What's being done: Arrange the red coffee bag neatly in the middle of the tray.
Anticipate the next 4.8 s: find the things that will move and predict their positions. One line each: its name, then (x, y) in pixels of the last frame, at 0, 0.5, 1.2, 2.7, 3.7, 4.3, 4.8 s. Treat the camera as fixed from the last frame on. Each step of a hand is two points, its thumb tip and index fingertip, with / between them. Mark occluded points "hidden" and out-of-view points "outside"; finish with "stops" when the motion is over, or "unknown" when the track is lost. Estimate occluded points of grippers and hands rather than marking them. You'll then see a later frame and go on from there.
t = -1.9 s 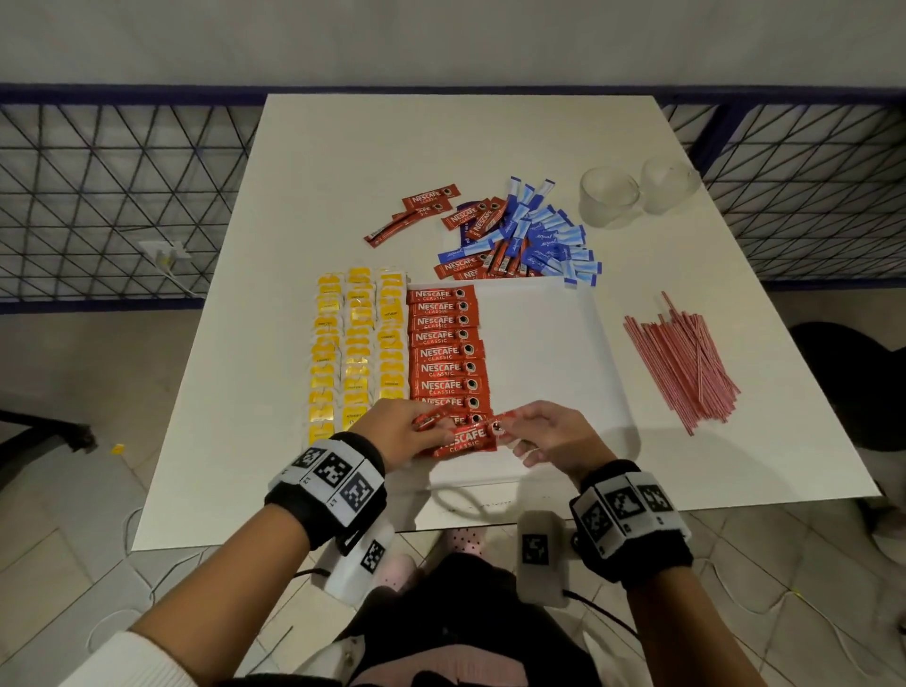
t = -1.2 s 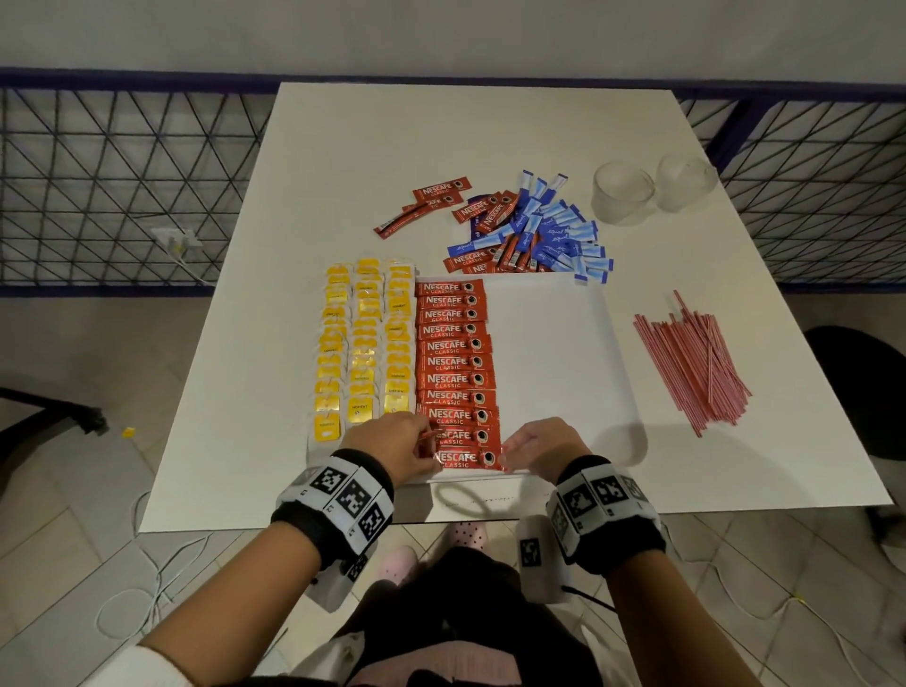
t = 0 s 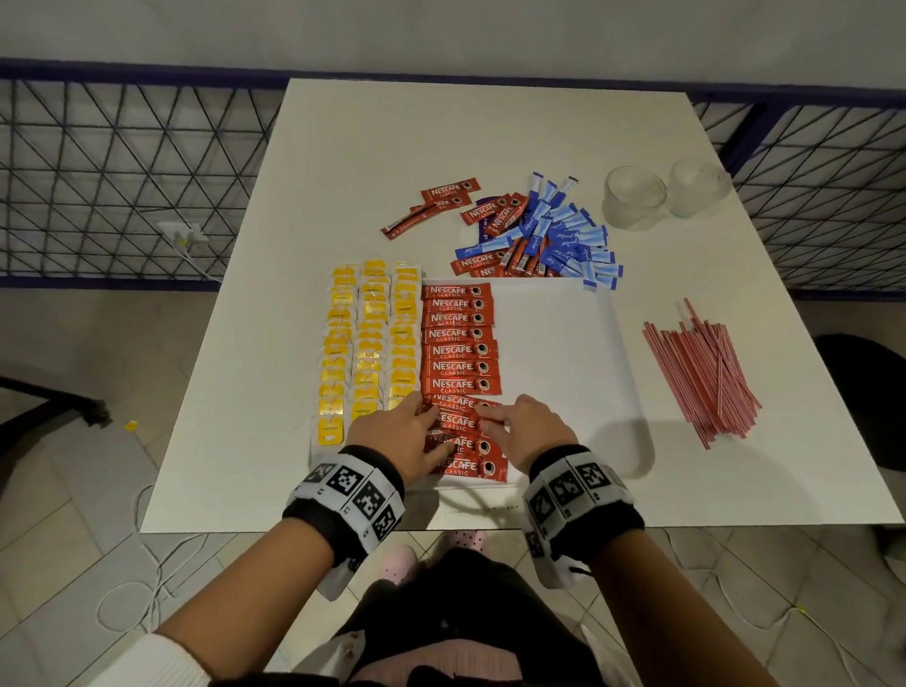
red Nescafe sachet: (437, 435) (443, 431) (443, 423) (436, 445) (458, 415) (468, 421) (468, 466)
left hand: (462, 431)/(443, 393) (450, 424)/(438, 399) (448, 411)/(440, 389) (449, 462)/(428, 430) (460, 417)/(457, 412) (467, 403)/(457, 398) (472, 466)/(474, 447)
right hand: (480, 414)/(473, 402) (483, 407)/(477, 399) (486, 407)/(488, 409) (484, 466)/(508, 444) (469, 407)/(479, 414) (456, 452)/(477, 464) (492, 448)/(500, 450)

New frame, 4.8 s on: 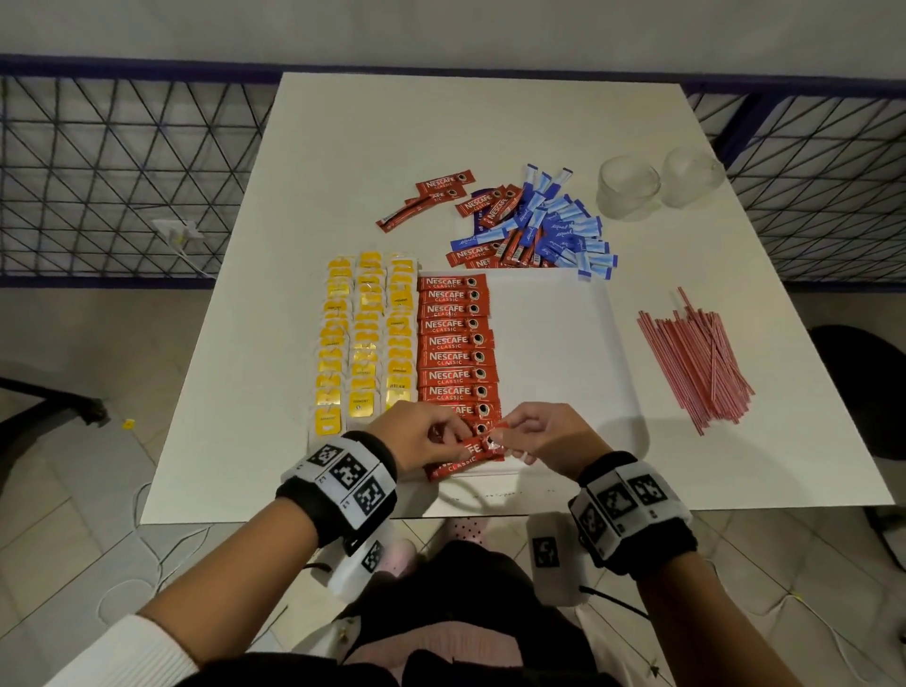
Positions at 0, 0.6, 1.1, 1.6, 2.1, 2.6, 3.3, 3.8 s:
bunch of red Nescafe sachets: (495, 254) (495, 254) (495, 254) (495, 254) (495, 254) (487, 236) (504, 236) (508, 237)
left hand: (468, 453)/(470, 435) (433, 446)/(444, 439) (437, 438)/(445, 425) (410, 246)/(411, 238) (388, 196)/(381, 193) (473, 235)/(452, 235) (488, 252)/(481, 228) (469, 270)/(472, 250)
right hand: (489, 435)/(496, 437) (495, 443)/(495, 449) (496, 443)/(505, 438) (508, 237)/(509, 235) (510, 246)/(490, 237) (493, 252)/(485, 221) (508, 253)/(505, 224) (527, 247)/(520, 219)

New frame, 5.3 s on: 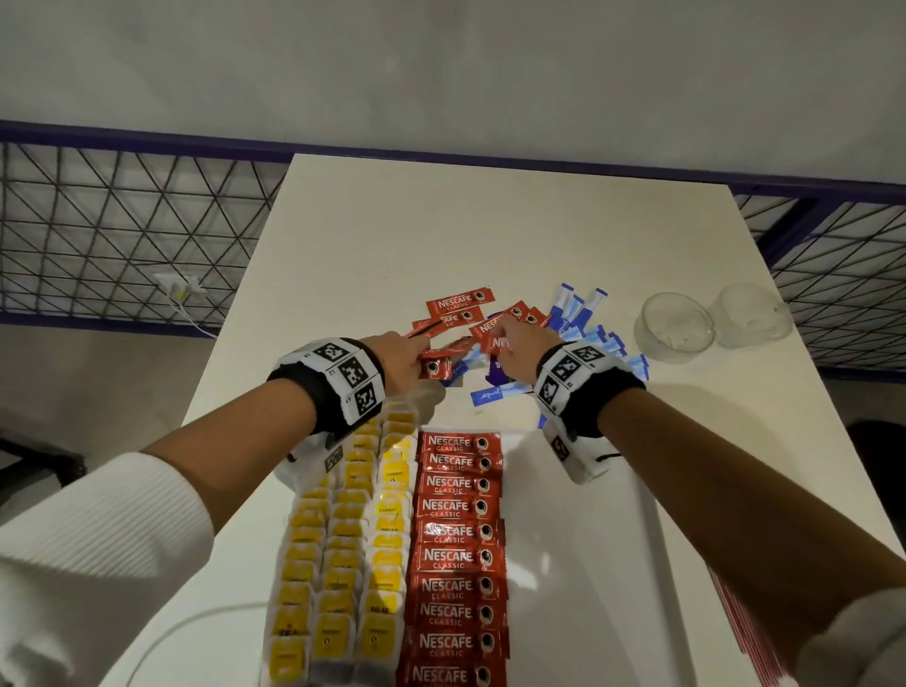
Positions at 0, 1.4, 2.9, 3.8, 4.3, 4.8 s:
bunch of red Nescafe sachets: (436, 364) (432, 380) (390, 394) (380, 359) (384, 365) (398, 386)
red Nescafe sachet: hidden (470, 382) (450, 431) (459, 436) stops
left hand: (425, 361)/(424, 351) (459, 372)/(435, 396) (445, 410)/(425, 431) (398, 380)/(410, 378) (400, 389)/(411, 387) (427, 395)/(442, 390)
right hand: (501, 354)/(492, 339) (431, 395)/(426, 386) (441, 414)/(443, 427) (497, 437)/(491, 429) (493, 434)/(499, 430) (451, 436)/(455, 418)

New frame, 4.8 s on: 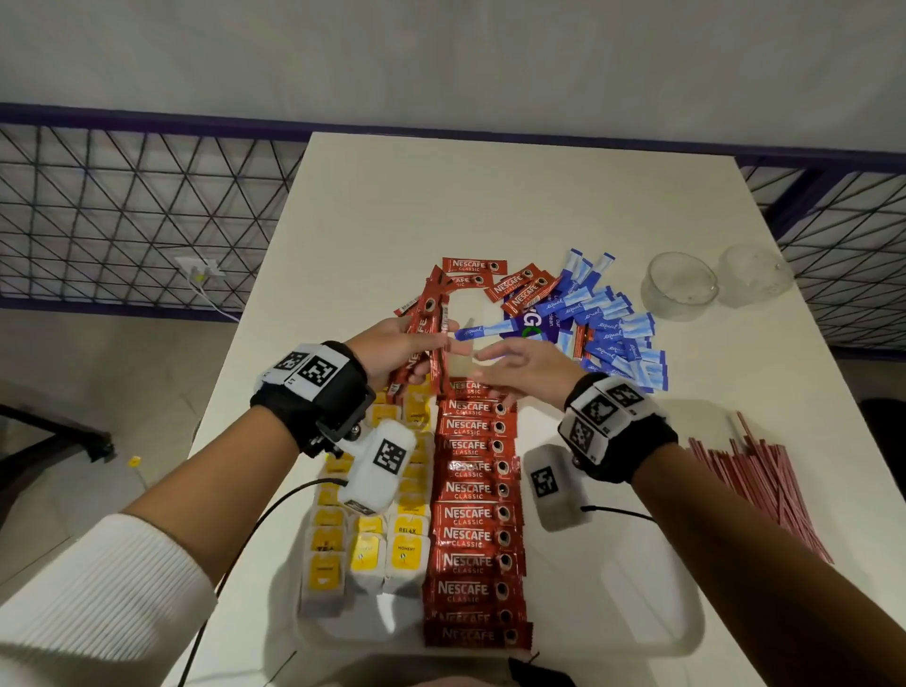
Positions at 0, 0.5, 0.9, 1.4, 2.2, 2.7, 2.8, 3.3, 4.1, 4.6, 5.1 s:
bunch of red Nescafe sachets: (422, 329) (407, 335) (426, 348) (442, 375) (426, 350) (448, 359) (459, 364) (468, 367) (468, 366) (477, 369) (466, 404)
red Nescafe sachet: (440, 340) (478, 335) (467, 356) (476, 392) (477, 380) (478, 401) (479, 403) (481, 404) (480, 405) hidden hidden
red Nescafe sachet: hidden hidden hidden hidden hidden hidden hidden hidden hidden (486, 363) (478, 398)
left hand: (448, 337)/(462, 332) (441, 336)/(441, 357) (474, 365)/(444, 384) (474, 421)/(429, 413) (443, 375)/(424, 388) (452, 384)/(436, 376) (458, 390)/(446, 375) (464, 400)/(457, 372) (465, 393)/(458, 370) (498, 392)/(481, 400) (499, 418)/(466, 435)
right hand: (471, 374)/(473, 362) (470, 369)/(478, 367) (451, 402)/(460, 392) (491, 373)/(502, 352) (509, 376)/(509, 386) (513, 402)/(516, 401) (510, 405)/(513, 401) (506, 406)/(516, 404) (503, 398)/(521, 407) (488, 373)/(484, 367) (480, 384)/(492, 385)

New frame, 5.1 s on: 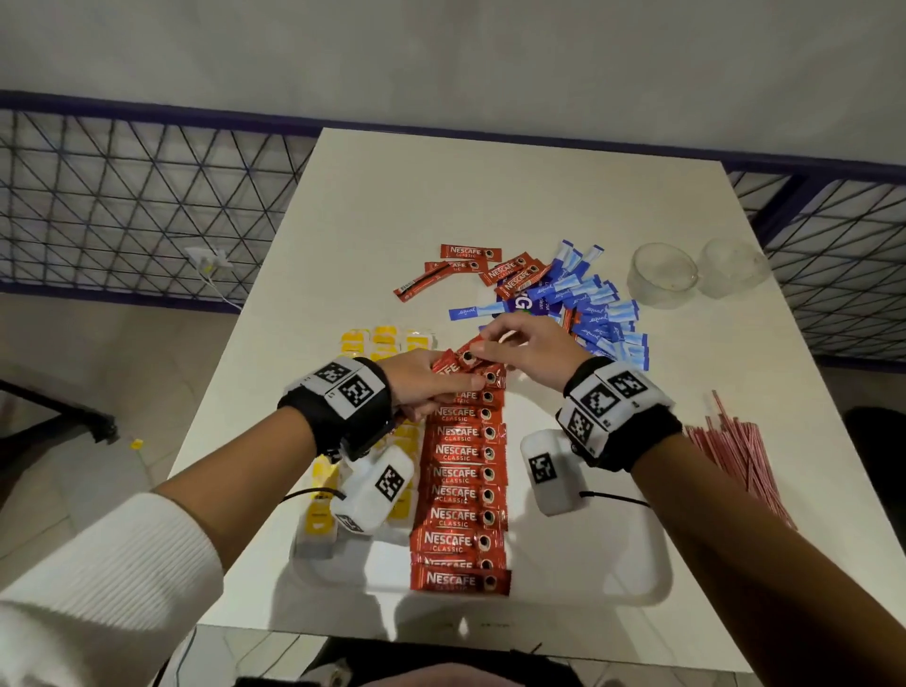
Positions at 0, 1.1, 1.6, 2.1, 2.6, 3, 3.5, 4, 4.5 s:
bunch of red Nescafe sachets: (454, 363) (437, 344) (454, 361) (457, 362) (463, 362) (415, 344) (407, 359) (430, 383) (448, 387)
red Nescafe sachet: (466, 356) (466, 393) stops
red Nescafe sachet: hidden hidden hidden hidden (477, 359) (472, 360) (469, 385) (471, 407) (469, 409)
left hand: (485, 378)/(454, 390) (441, 364)/(433, 364) (449, 387)/(443, 372) (454, 387)/(444, 371) (482, 385)/(476, 378) (451, 338)/(458, 365) (445, 378)/(445, 368) (446, 398)/(440, 390) (454, 404)/(448, 387)
right hand: (469, 345)/(479, 345) (492, 393)/(503, 388) (496, 395)/(506, 394) (499, 390)/(507, 391) (475, 363)/(476, 361) (497, 372)/(489, 354) (502, 388)/(499, 375) (502, 410)/(501, 406) (495, 408)/(510, 401)

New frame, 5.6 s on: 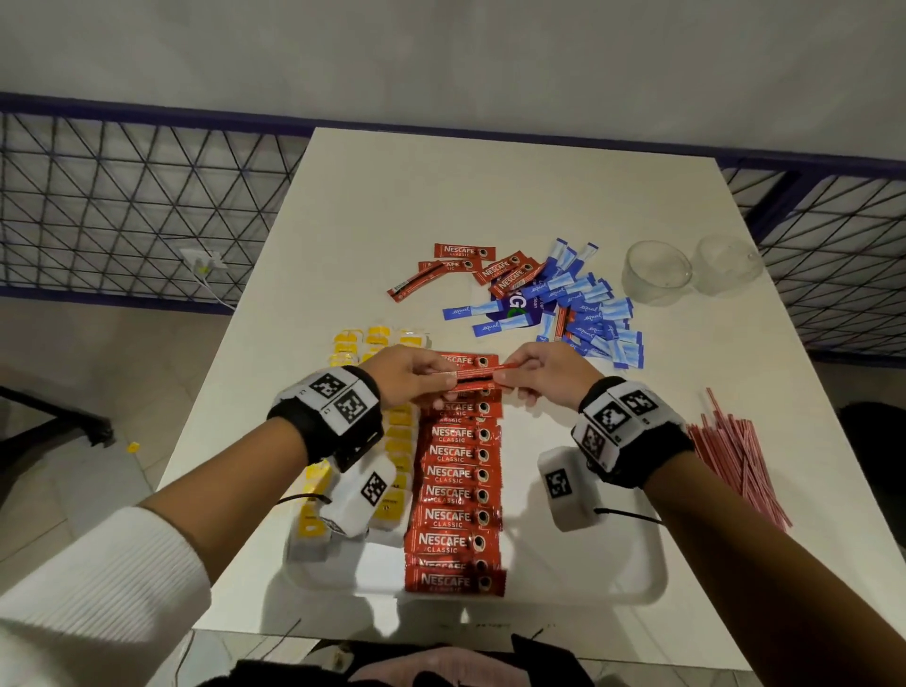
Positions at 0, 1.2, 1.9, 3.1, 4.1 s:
bunch of red Nescafe sachets: (474, 378) (464, 416) (463, 427) stops
few red Nescafe sachets: (508, 273) (508, 273) (508, 273) (500, 277) (533, 266)
left hand: (455, 380)/(459, 379) (440, 405)/(442, 395) (454, 426)/(449, 405) (433, 276)/(438, 231) (421, 283)/(416, 282)
right hand: (491, 376)/(499, 374) (501, 417)/(497, 407) (486, 426)/(504, 415) (506, 292)/(492, 258) (500, 270)/(526, 263)

